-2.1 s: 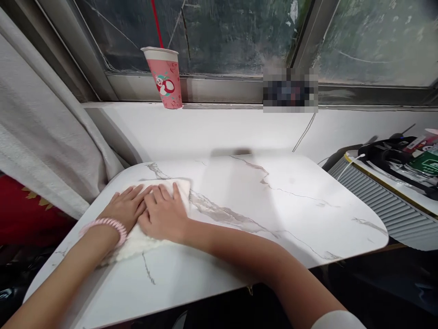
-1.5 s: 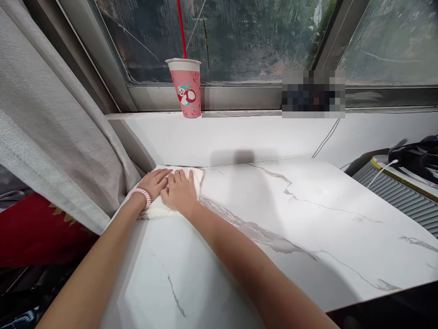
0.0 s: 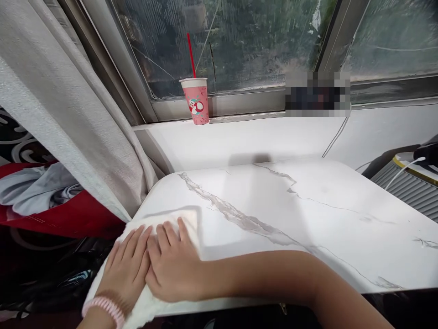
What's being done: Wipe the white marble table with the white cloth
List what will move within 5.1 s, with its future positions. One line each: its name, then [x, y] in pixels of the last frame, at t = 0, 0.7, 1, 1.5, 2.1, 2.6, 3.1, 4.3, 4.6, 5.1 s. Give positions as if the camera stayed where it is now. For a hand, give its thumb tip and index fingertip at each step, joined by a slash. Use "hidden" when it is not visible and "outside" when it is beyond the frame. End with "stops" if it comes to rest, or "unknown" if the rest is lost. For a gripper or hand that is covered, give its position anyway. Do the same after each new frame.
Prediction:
white cloth: [145, 265] [178, 190] [195, 181] [205, 230] [227, 232] [231, 178] [238, 178] [295, 234] [277, 191] [271, 177]
left hand: [141, 256]/[150, 227] [176, 181]/[179, 176] [192, 172]/[192, 168] [200, 217]/[202, 202] [223, 221]/[225, 203] [229, 171]/[228, 164] [237, 172]/[236, 165] [290, 217]/[286, 197] [278, 177]/[274, 169] [274, 165]/[271, 160]
right hand: [144, 270]/[150, 234] [177, 187]/[177, 179] [195, 177]/[191, 171] [205, 229]/[202, 209] [229, 232]/[220, 217] [233, 175]/[226, 171] [241, 176]/[234, 171] [301, 206]/[289, 197] [281, 176]/[274, 170] [278, 164]/[272, 159]

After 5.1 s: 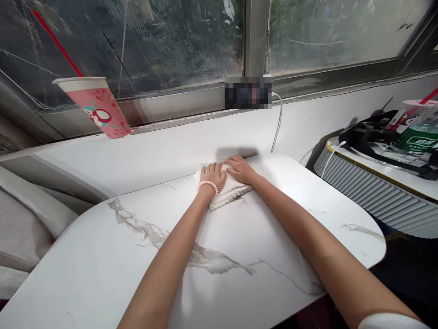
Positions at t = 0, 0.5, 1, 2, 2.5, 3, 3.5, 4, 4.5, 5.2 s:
white cloth: [223, 184] [250, 184] [264, 229] [232, 223] [205, 188] [200, 192] [201, 267] [176, 325] [155, 234] [156, 201]
left hand: [223, 171]/[221, 164] [252, 172]/[246, 164] [269, 213]/[259, 194] [235, 213]/[232, 194] [202, 180]/[205, 171] [197, 184]/[199, 175] [203, 248]/[206, 224] [183, 317]/[184, 276] [154, 218]/[163, 204] [152, 189]/[158, 182]
right hand: [227, 169]/[222, 164] [254, 171]/[249, 164] [267, 208]/[259, 195] [234, 204]/[228, 193] [206, 176]/[203, 172] [202, 179]/[198, 174] [208, 239]/[202, 222] [186, 302]/[179, 264] [158, 214]/[158, 207] [157, 186]/[155, 182]

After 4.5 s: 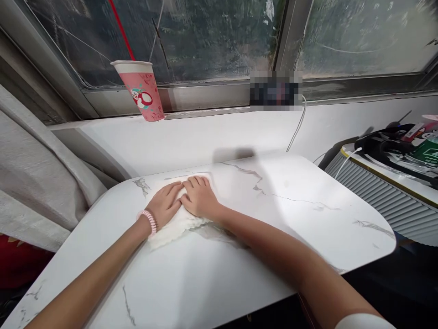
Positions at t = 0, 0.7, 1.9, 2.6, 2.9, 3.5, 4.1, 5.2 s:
white cloth: [179, 212] [177, 184] [148, 293] [124, 232] [129, 200] [121, 211] [76, 317] [158, 188]
left hand: [180, 198]/[186, 187] [175, 172]/[179, 167] [150, 265]/[158, 238] [122, 212]/[131, 198] [128, 185]/[136, 178] [121, 199]/[128, 187] [74, 289]/[91, 253] [155, 177]/[156, 170]
right hand: [184, 194]/[183, 189] [179, 171]/[177, 167] [155, 270]/[153, 238] [116, 231]/[118, 210] [122, 197]/[126, 187] [116, 208]/[118, 199] [63, 328]/[78, 278] [157, 185]/[155, 178]

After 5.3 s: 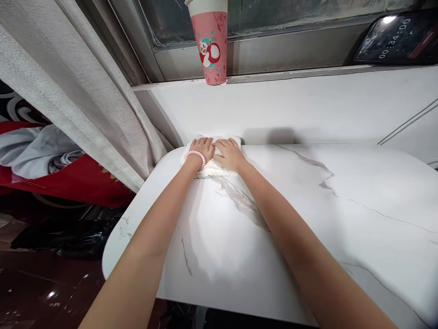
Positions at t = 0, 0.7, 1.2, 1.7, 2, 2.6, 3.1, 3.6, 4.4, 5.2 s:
white cloth: [212, 158] [220, 181] [238, 285] [271, 210] [277, 168] [299, 167] [339, 264] outside [330, 163] [340, 199]
left hand: [210, 146]/[211, 139] [216, 167]/[215, 156] [238, 252]/[232, 217] [271, 190]/[263, 174] [278, 155]/[271, 152] [300, 154]/[290, 149] [343, 237]/[318, 203] outside/[399, 224] [328, 149]/[327, 144] [339, 183]/[330, 166]
right hand: [214, 155]/[211, 147] [222, 181]/[217, 169] [253, 296]/[235, 254] [283, 207]/[267, 187] [285, 165]/[274, 154] [305, 165]/[294, 151] [360, 261]/[343, 222] outside/[426, 250] [336, 148]/[329, 147] [346, 181]/[332, 167]

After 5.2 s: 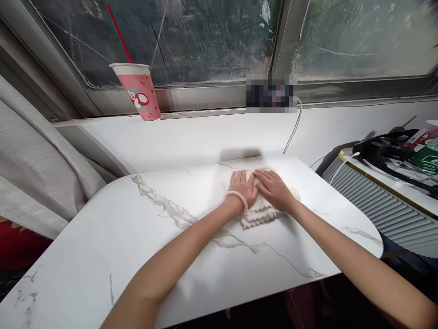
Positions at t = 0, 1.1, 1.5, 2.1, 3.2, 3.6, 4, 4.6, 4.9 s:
white cloth: [259, 198] [215, 195] [208, 178] [193, 195] [154, 203] [156, 183] [125, 195] [47, 320] [51, 317]
left hand: [255, 186]/[252, 175] [210, 183]/[214, 174] [203, 168]/[206, 161] [186, 185]/[191, 175] [146, 192]/[154, 187] [148, 172]/[153, 167] [118, 186]/[125, 179] [40, 307]/[57, 266] [47, 295]/[62, 258]
right hand: [257, 184]/[251, 175] [216, 181]/[212, 176] [209, 166]/[205, 162] [193, 184]/[190, 176] [149, 196]/[149, 187] [152, 175]/[151, 173] [116, 189]/[120, 182] outside/[43, 289] [34, 321]/[48, 282]

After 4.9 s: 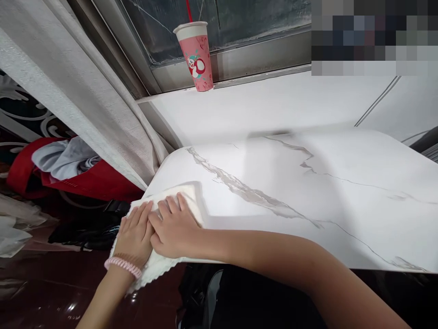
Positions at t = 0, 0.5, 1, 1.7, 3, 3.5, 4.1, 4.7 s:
white cloth: [156, 235] [185, 168] [210, 154] [223, 197] [254, 151] [269, 148] [298, 184] [372, 238]
left hand: [150, 222]/[153, 201] [181, 160]/[184, 154] [206, 144]/[207, 141] [216, 187]/[211, 173] [252, 139]/[251, 139] [268, 137]/[265, 136] [301, 166]/[291, 156] [378, 218]/[357, 191]
right hand: [151, 234]/[152, 213] [183, 163]/[182, 157] [210, 148]/[207, 145] [223, 196]/[217, 184] [255, 145]/[250, 142] [274, 143]/[266, 138] [308, 176]/[295, 163] [383, 233]/[364, 203]

